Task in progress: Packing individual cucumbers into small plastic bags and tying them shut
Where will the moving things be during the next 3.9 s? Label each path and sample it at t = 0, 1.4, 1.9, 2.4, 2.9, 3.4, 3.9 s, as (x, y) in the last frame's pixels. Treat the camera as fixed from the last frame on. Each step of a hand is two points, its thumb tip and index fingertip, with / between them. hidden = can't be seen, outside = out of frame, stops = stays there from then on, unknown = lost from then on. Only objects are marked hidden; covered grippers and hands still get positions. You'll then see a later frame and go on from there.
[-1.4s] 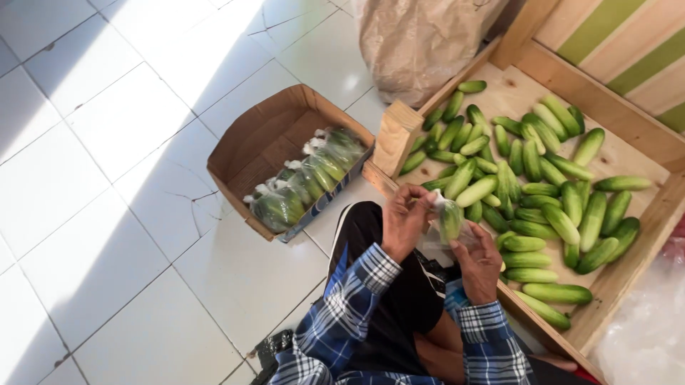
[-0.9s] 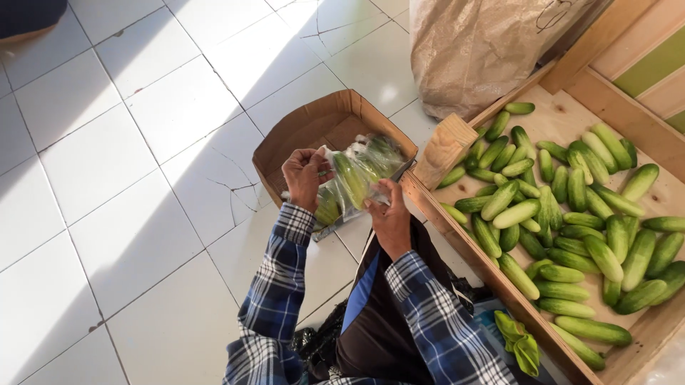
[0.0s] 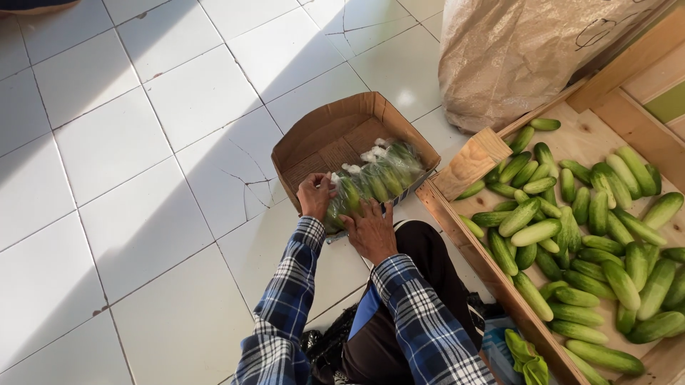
cucumber in a knotted clear bag: (349, 195) (365, 192) (362, 198) stops
left hand: (329, 174)/(330, 179) (359, 205)/(360, 203) (434, 224)/(438, 219) (538, 303)/(545, 301) (562, 305)/(568, 280) (568, 299)/(569, 294) (591, 335)/(598, 327)
right hand: (340, 218)/(352, 215) (367, 216)/(365, 203) (435, 236)/(441, 217) (558, 327)/(555, 310) (552, 316)/(571, 301) (573, 319)/(597, 304) (569, 331)/(590, 319)

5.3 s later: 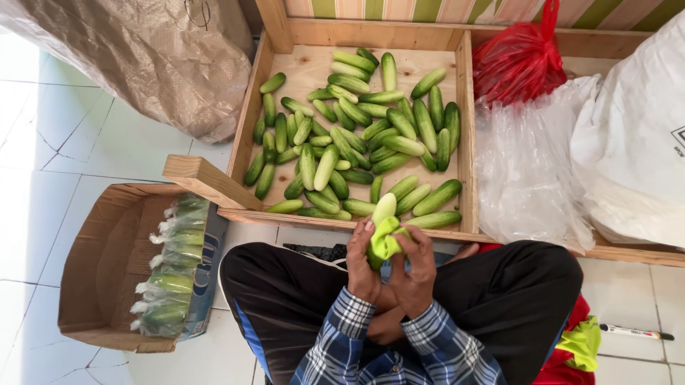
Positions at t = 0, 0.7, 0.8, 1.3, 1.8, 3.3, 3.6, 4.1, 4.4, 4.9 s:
pale green cucumber: (381, 227) (389, 234) (388, 230) (391, 236) (394, 237) (392, 234) (403, 235) (398, 231) (410, 244) (395, 225)
lime green wiping cloth: (386, 240) (403, 198) (394, 209) (407, 189) (404, 213) (402, 226) (398, 246) (395, 255) (424, 190) (410, 238)
left hand: (370, 223)/(378, 214) (376, 222)/(387, 208) (377, 218)/(383, 205) (381, 223)/(390, 212) (385, 225)/(390, 209) (376, 223)/(388, 215) (392, 228)/(400, 224) (388, 220)/(392, 217) (401, 222)/(411, 214) (385, 211)/(394, 205)
right hand: (395, 245)/(396, 234) (408, 206)/(414, 190) (399, 217)/(403, 201) (412, 200)/(417, 184) (412, 221)/(416, 205) (407, 243)/(413, 224) (408, 254)/(407, 238) (398, 272)/(400, 254) (430, 196)/(436, 183) (416, 220)/(399, 238)

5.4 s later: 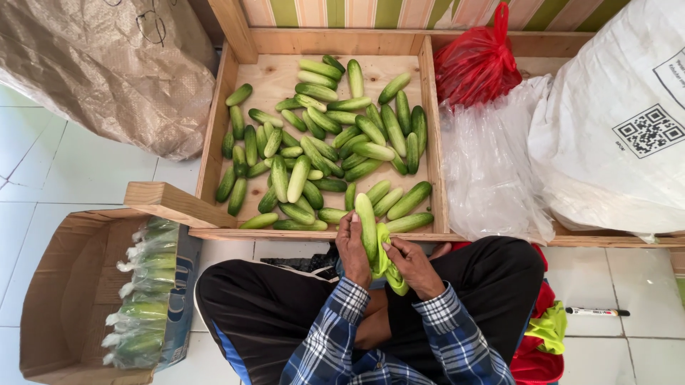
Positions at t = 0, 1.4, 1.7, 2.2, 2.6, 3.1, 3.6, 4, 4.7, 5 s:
pale green cucumber: (366, 228) (402, 209) (437, 196) (460, 190) (451, 193) (426, 169) (377, 180) (372, 191) (395, 193) (437, 190)
lime green wiping cloth: (390, 263) (374, 258) stops
small clear plastic bag: hidden hidden hidden hidden (515, 120) (449, 140) (399, 153) (383, 149) (375, 158) (368, 188)
left hand: (355, 216)/(362, 212) (401, 196)/(400, 193) (438, 184)/(440, 184) (460, 176)/(461, 182) (454, 178)/(453, 185) (424, 157)/(425, 159) (371, 168)/(381, 163) (369, 187)/(368, 174) (367, 186)/(350, 175) (345, 184)/(345, 182)
right hand: (383, 241)/(382, 254) (450, 201)/(453, 198) (479, 182)/(504, 172) (496, 173)/(497, 173) (521, 166)/(524, 161) (468, 184)/(472, 178) (439, 197)/(447, 186) (373, 191)/(377, 182) (408, 187)/(394, 184) (409, 187)/(425, 172)

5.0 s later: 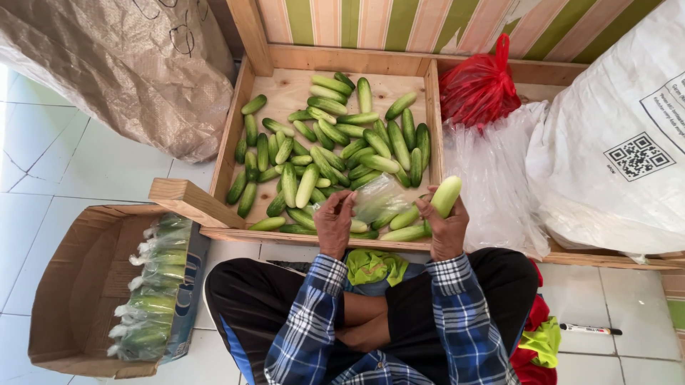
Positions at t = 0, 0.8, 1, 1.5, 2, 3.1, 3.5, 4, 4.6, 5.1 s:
pale green cucumber: (441, 203) (417, 203) (413, 204) (403, 206) (396, 209) (391, 216) (391, 225) (385, 220) (373, 220) (375, 217)
small clear plastic bag: (376, 199) (362, 197) (365, 194) (363, 196) (352, 202) (347, 196) (355, 199) (354, 205) (372, 217) (377, 202)
left hand: (354, 194)/(354, 192) (359, 195)/(339, 175) (379, 220)/(364, 207) (352, 215)/(356, 216) (347, 216)/(347, 219) (352, 208)/(354, 201) (365, 209)/(367, 201) (386, 205)/(390, 201) (375, 203)/(380, 198) (370, 217)/(365, 198)
right hand: (415, 199)/(430, 186) (391, 204)/(403, 197) (386, 202)/(398, 199) (376, 206)/(389, 201) (369, 210)/(383, 202) (393, 218)/(394, 202) (394, 235)/(395, 213) (385, 234)/(390, 211) (383, 227)/(388, 225) (378, 218)/(380, 216)

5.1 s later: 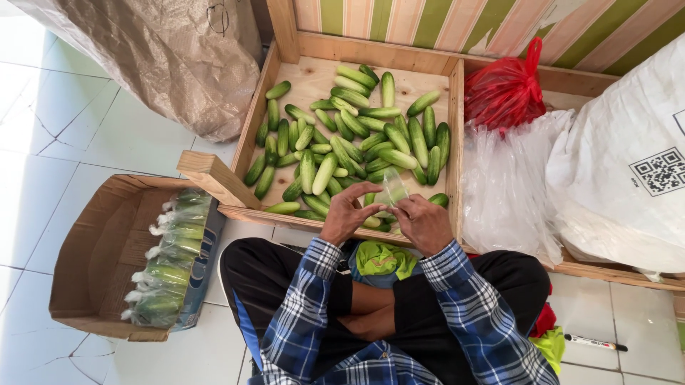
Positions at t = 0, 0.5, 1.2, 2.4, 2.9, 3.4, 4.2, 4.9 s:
pale green cucumber: (390, 209) (388, 214) (384, 216) (374, 211) (378, 213) (377, 215) (384, 213) (387, 212)
small clear plastic bag: (393, 194) (393, 202) (386, 205) (378, 206) (381, 207) (384, 207) stops
left hand: (386, 208)/(382, 189) (403, 190)/(398, 181) (399, 196)/(394, 198) (361, 193)/(371, 187) (378, 203)/(373, 190) (379, 195)/(383, 188) (386, 197)/(382, 187) (395, 185)/(392, 185)
right hand: (393, 210)/(394, 209) (395, 204)/(400, 211) (393, 207)/(392, 212) (397, 210)/(396, 206) (399, 198)/(397, 195) (406, 193)/(409, 182) (406, 192)/(407, 187) (395, 195)/(396, 186)

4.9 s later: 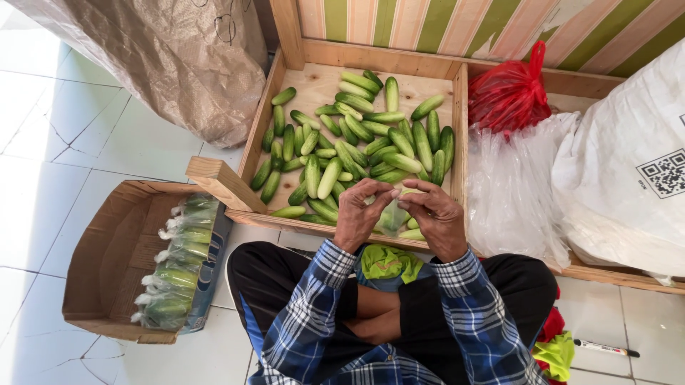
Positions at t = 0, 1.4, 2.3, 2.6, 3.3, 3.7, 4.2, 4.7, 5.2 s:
pale green cucumber: (392, 218) (387, 232) (390, 212) (381, 214) (389, 267) (379, 217) (379, 250) (380, 235) (388, 246)
small clear plastic bag: (392, 214) (389, 228) (387, 207) (376, 206) (387, 253) (377, 212) (378, 242) (378, 229) (390, 240)
left hand: (400, 191)/(397, 191) (399, 212)/(398, 192) (375, 191)/(382, 193) (376, 190)/(378, 187) (386, 204)/(389, 200) (377, 190)/(378, 191) (382, 188)/(385, 189) (377, 185)/(379, 184) (367, 196)/(363, 184)
right hand: (400, 201)/(402, 192) (402, 199)/(404, 192) (380, 219)/(406, 192) (379, 218)/(384, 193) (389, 213)/(383, 213) (373, 218)/(385, 194) (385, 215)/(372, 198) (366, 221)/(372, 194) (401, 212)/(372, 214)

